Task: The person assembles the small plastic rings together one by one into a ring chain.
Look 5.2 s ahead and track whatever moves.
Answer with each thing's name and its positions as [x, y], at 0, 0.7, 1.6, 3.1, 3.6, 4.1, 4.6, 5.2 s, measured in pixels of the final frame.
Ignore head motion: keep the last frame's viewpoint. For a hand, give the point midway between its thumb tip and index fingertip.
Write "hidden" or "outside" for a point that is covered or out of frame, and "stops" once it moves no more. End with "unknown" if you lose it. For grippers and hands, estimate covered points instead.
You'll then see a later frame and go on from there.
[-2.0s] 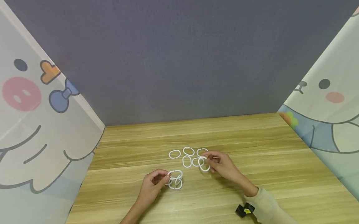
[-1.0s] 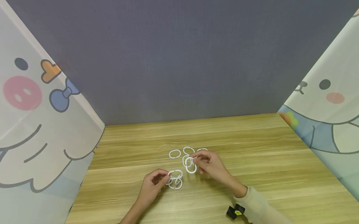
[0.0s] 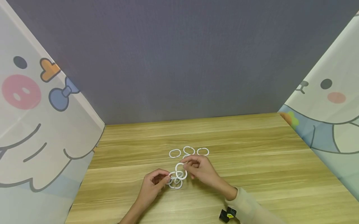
left hand: [169, 181] [169, 181] [169, 181] [172, 178] [179, 177] stops
right hand: [181, 169] [182, 170] [191, 168] [191, 175] [190, 176] [190, 177] [190, 178] [196, 168]

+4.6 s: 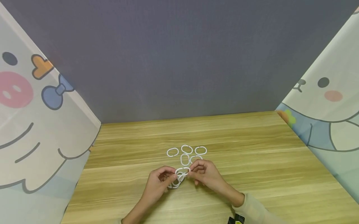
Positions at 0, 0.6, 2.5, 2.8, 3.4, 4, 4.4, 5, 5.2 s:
white plastic ring: [196, 160] [196, 160] [200, 164] [200, 164] [203, 167] [202, 164] [200, 163] [195, 165] [192, 166]
right hand: [188, 177] [194, 167] [203, 163] [203, 163] [204, 164] [203, 162] [202, 160] [196, 161] [193, 163]

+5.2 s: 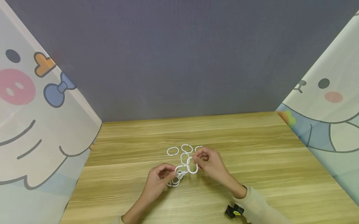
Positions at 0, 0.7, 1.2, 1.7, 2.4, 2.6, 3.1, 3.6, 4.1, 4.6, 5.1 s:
white plastic ring: [192, 165] [189, 168] [190, 169] [193, 165] [186, 167] [184, 169] stops
white plastic ring: [200, 149] [200, 149] [200, 149] [200, 149] [200, 149] [200, 149] [200, 149] [200, 149] [201, 150] [201, 154] [203, 158]
right hand: [193, 162] [189, 165] [191, 166] [194, 162] [191, 169] [190, 172] [193, 163] [200, 153] [204, 151] [206, 154] [206, 156]

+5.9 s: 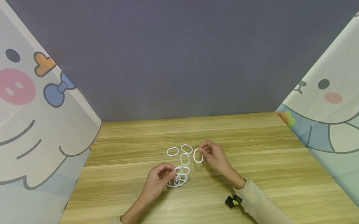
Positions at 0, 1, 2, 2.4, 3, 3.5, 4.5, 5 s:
white plastic ring: [198, 156] [190, 166] [189, 171] [190, 168] [191, 161] [188, 161] [181, 169] [180, 169]
right hand: [200, 152] [190, 162] [189, 166] [189, 163] [194, 160] [194, 162] [188, 174] [189, 166]

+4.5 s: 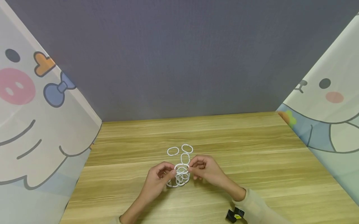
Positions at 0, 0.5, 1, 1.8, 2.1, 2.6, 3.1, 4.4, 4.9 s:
right hand: [189, 173] [190, 165] [189, 161] [184, 160] [183, 160] [184, 163] [188, 164] [193, 155] [192, 159]

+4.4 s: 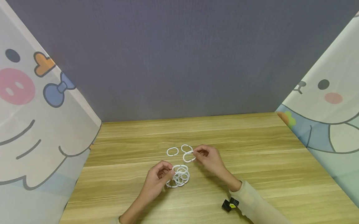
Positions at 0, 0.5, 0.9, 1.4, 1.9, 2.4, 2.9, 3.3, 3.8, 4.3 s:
white plastic ring: [190, 156] [186, 154] [183, 158] [183, 161] [187, 165] [188, 166] [185, 169] [183, 172] [181, 170] hidden
right hand: [193, 156] [192, 160] [189, 165] [188, 169] [191, 167] [191, 165] [188, 168] [186, 171] [187, 164] [188, 156]

